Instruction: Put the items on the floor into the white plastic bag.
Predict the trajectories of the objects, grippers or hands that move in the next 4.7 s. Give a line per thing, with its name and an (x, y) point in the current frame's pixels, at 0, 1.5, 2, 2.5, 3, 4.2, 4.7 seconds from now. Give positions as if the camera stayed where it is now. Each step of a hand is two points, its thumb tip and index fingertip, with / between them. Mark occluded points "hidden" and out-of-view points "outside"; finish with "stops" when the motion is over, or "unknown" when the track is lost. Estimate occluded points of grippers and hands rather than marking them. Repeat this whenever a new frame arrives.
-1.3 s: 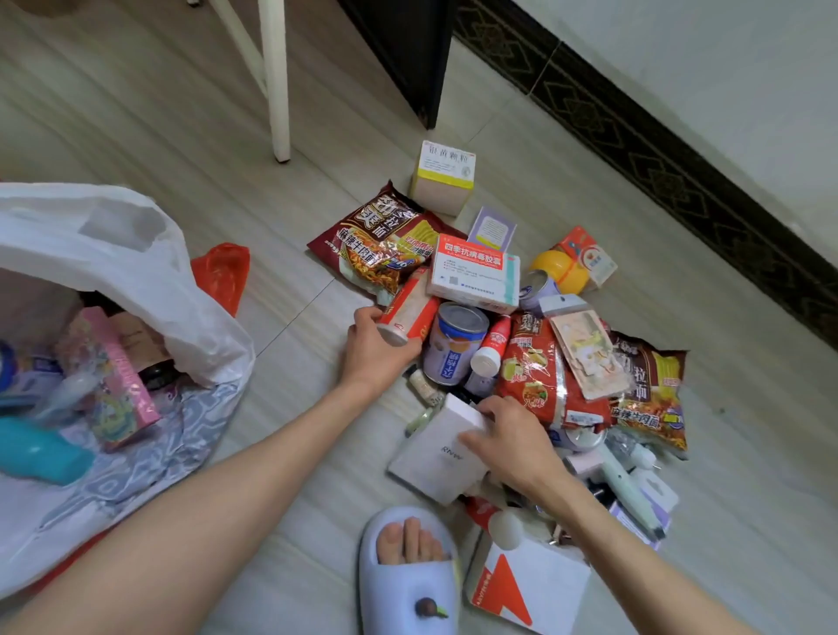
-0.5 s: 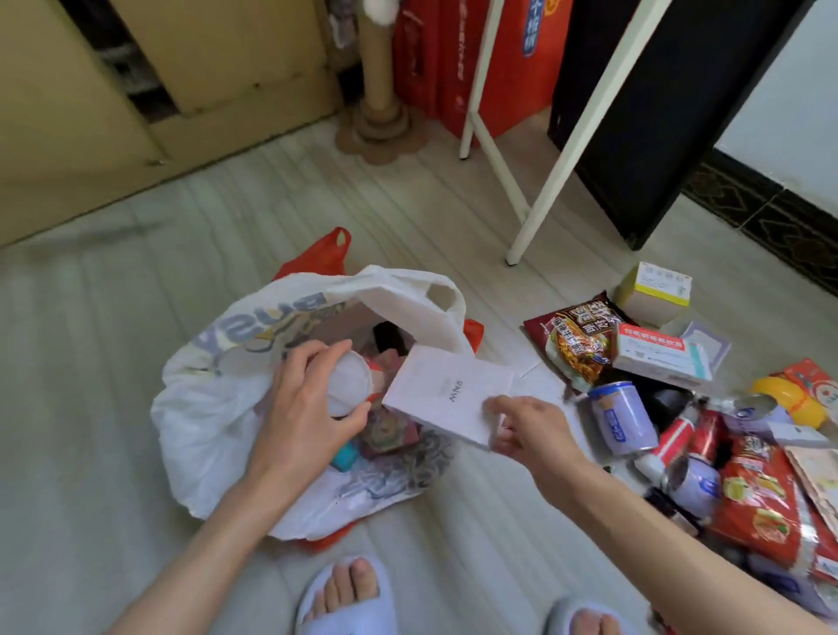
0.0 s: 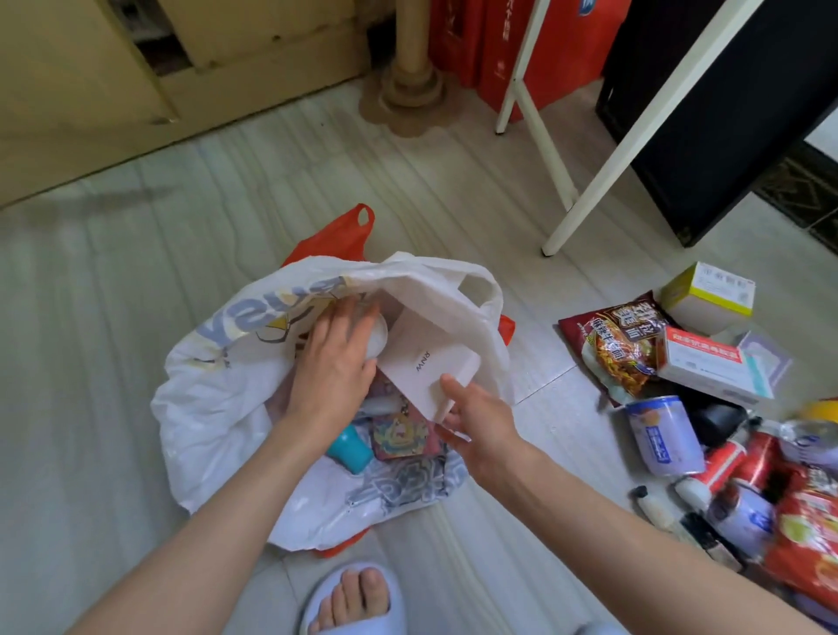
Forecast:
red canister with white lid: (373, 335) (352, 322) stops
plain white box: (427, 363) (404, 352) stops
purple drink can: (665, 436) (665, 436) (662, 435) (599, 463) (327, 448) (290, 457) (290, 457)
peach illustrated card pack: outside outside outside (735, 466) (430, 432) (337, 434) (337, 434)
left hand: (362, 366)/(367, 309) (604, 516)/(618, 455) (686, 472)/(684, 401) (624, 516)/(618, 431) (327, 507)/(326, 435) (473, 551)/(477, 504) (645, 521)/(674, 488)
right hand: (441, 379)/(436, 379) (776, 571)/(816, 526) outside (728, 498)/(780, 468) (426, 461)/(459, 420) (638, 599)/(645, 550) (678, 592)/(694, 568)

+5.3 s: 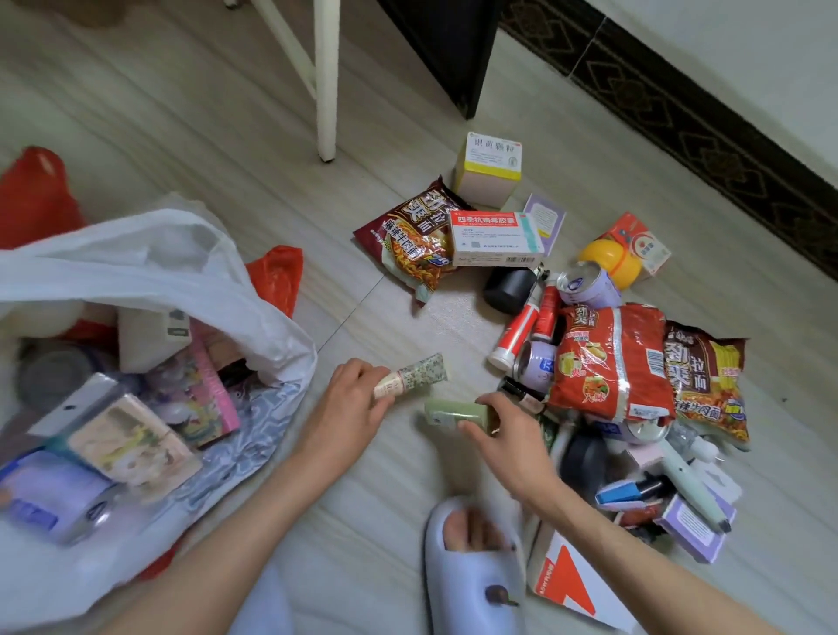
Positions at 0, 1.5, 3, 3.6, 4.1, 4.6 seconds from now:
floral cream tube: (411, 376) (131, 429) stops
small green bottle: (458, 416) (165, 377) stops
red tube with white cap: hidden hidden (545, 526) (312, 530) outside outside
white box with orange triangle: (581, 581) (581, 581) (563, 576) (479, 541) (94, 420) (19, 421)
left hand: (387, 397)/(389, 371) (209, 510)/(192, 449) (578, 537)/(567, 513) (321, 548)/(305, 505) outside outside
right hand: (462, 418)/(472, 402) (321, 461)/(330, 408) (586, 584)/(590, 535) (513, 535)/(507, 496) (126, 406)/(136, 424) (28, 414)/(72, 395)

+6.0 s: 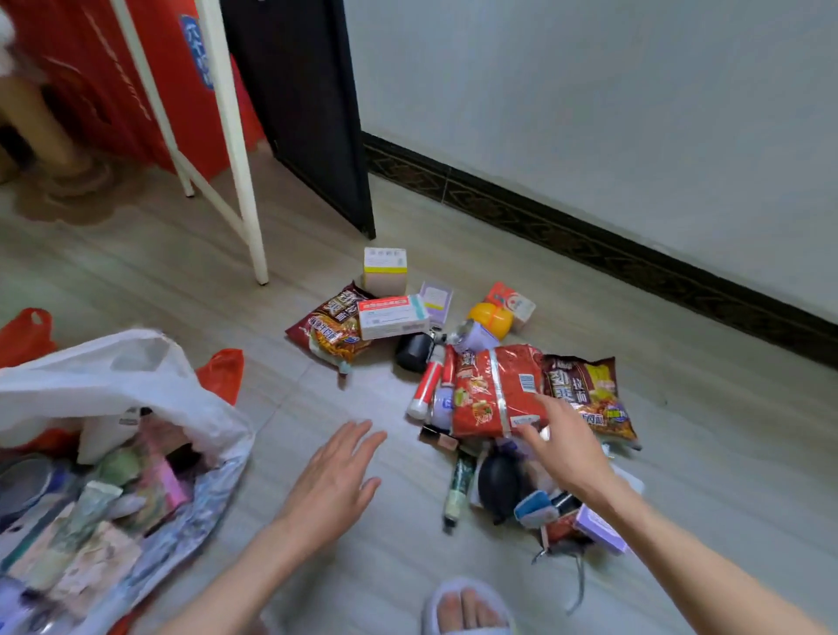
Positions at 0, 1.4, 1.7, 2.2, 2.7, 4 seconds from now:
red noodle packet: (498, 390) (352, 381) (212, 473) (99, 431) (108, 433) (88, 438)
purple drink can: (443, 407) (189, 476) outside outside outside outside
white plastic bag: (105, 471) (105, 471) (105, 471) (105, 471) (105, 471) (29, 509)
left hand: (374, 488)/(381, 439) (189, 498)/(175, 437) outside outside (9, 475)/outside outside
right hand: (514, 421)/(527, 395) (364, 368)/(353, 363) (175, 433)/(167, 444) (99, 410)/(75, 411) (86, 426)/(82, 426) (92, 418)/(68, 424)

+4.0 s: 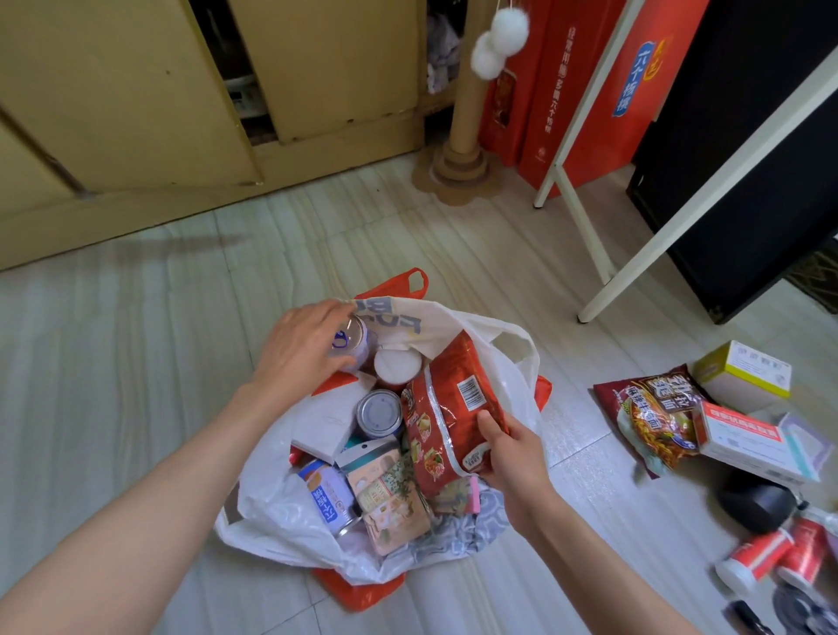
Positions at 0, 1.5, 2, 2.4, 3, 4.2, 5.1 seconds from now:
red noodle packet: (449, 415) (428, 428) (380, 411) stops
purple drink can: hidden hidden hidden hidden outside (556, 495) (432, 382)
small pink bottle with black cap: (752, 618) (752, 618) (752, 618) (752, 618) outside (421, 484) (324, 407)
left hand: (347, 366)/(349, 312) (314, 329)/(315, 326) (336, 371)/(325, 335) (627, 476)/(627, 403) outside (438, 504)/(435, 482) (317, 420)/(324, 389)
right hand: (479, 412)/(467, 409) (474, 431)/(453, 428) (413, 425)/(428, 402) (731, 512)/(733, 427) outside (539, 509)/(553, 447) (419, 363)/(438, 354)

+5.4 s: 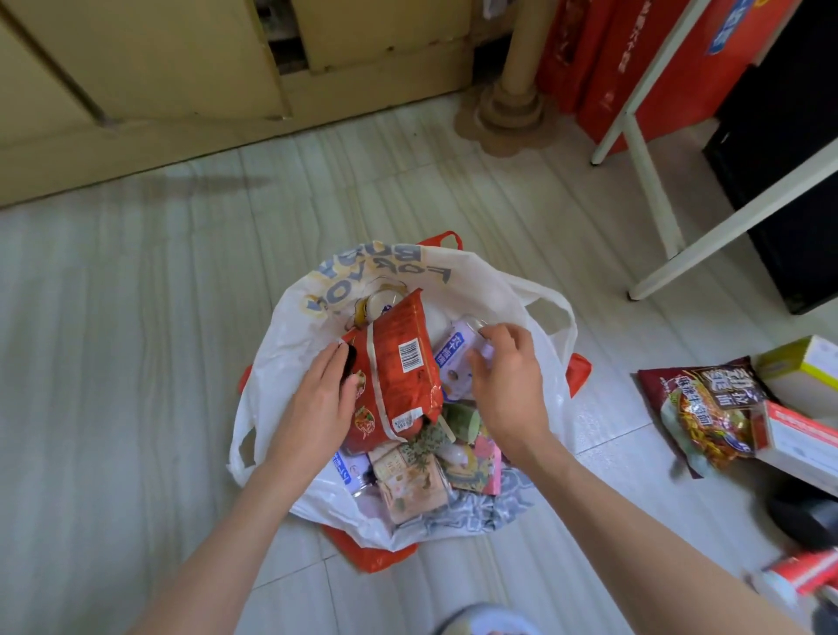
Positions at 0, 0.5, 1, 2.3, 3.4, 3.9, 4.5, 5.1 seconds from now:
small pink bottle with black cap: (348, 360) (338, 330) (338, 330) (338, 330) (338, 330) hidden hidden hidden
brown noodle packet: (703, 410) (703, 410) (703, 410) (737, 424) (366, 356) (353, 372) stops
red and white medicine box: (799, 445) (799, 445) (799, 445) outside (432, 326) (367, 335) (316, 367) (293, 371)
white plastic bag: (403, 393) (403, 393) (403, 393) (403, 393) (403, 393) (429, 402) (422, 400) (385, 368)
left hand: (352, 372)/(345, 337) (440, 405)/(430, 348) (697, 536)/(687, 484) (704, 456)/(701, 382) (396, 407)/(347, 369) (276, 392)/(265, 392) (239, 372)/(241, 377) (577, 535)/(562, 400)
right hand: (475, 346)/(479, 328) (510, 409)/(514, 347) outside outside (415, 362)/(448, 328) (364, 404)/(389, 351) (342, 419)/(323, 358) (770, 535)/(770, 420)

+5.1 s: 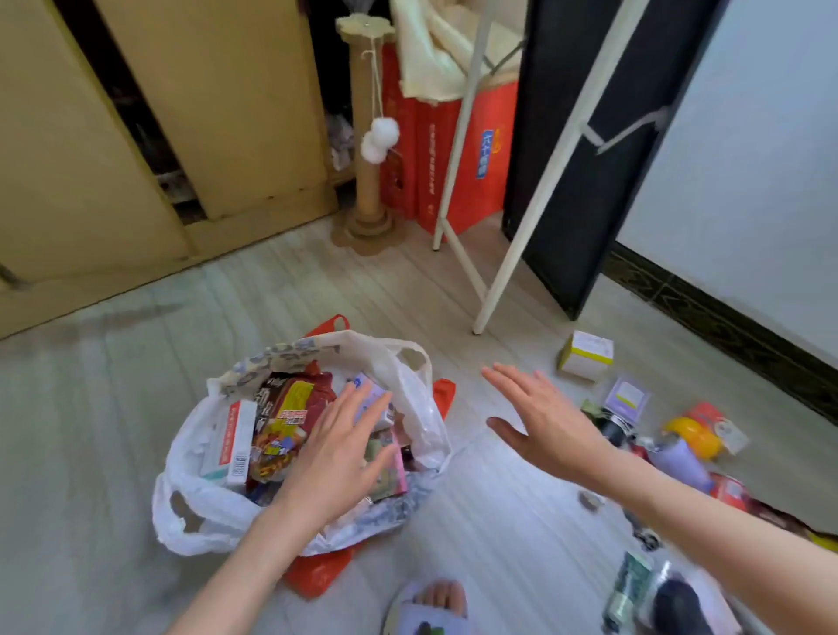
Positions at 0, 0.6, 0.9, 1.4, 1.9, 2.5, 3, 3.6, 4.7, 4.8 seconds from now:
round black case: (680, 609) (680, 609) (671, 616) (664, 595) (444, 444) (310, 378) (322, 381) (321, 378) hidden hidden
pale green stick-shaped device: (740, 615) (740, 615) (749, 625) (762, 614) (537, 433) (360, 366) (355, 363) (349, 360) hidden hidden
white plastic bag: (301, 443) (301, 443) (301, 443) (301, 443) (301, 443) (301, 443) (308, 473) (302, 465) (481, 465) (481, 465)
left hand: (397, 444)/(390, 388) (648, 595)/(647, 554) outside/(693, 582) (687, 626)/(690, 555) (469, 472)/(438, 411) (323, 384)/(283, 357) (334, 391)/(302, 366) (321, 383)/(309, 363) (713, 599)/(692, 553) (672, 604)/(670, 561)
right hand: (488, 419)/(486, 369) outside/(816, 617) outside/(793, 633) outside/(804, 632) (567, 453)/(570, 438) (365, 361)/(372, 349) (369, 350)/(371, 334) (371, 364)/(372, 345) outside outside

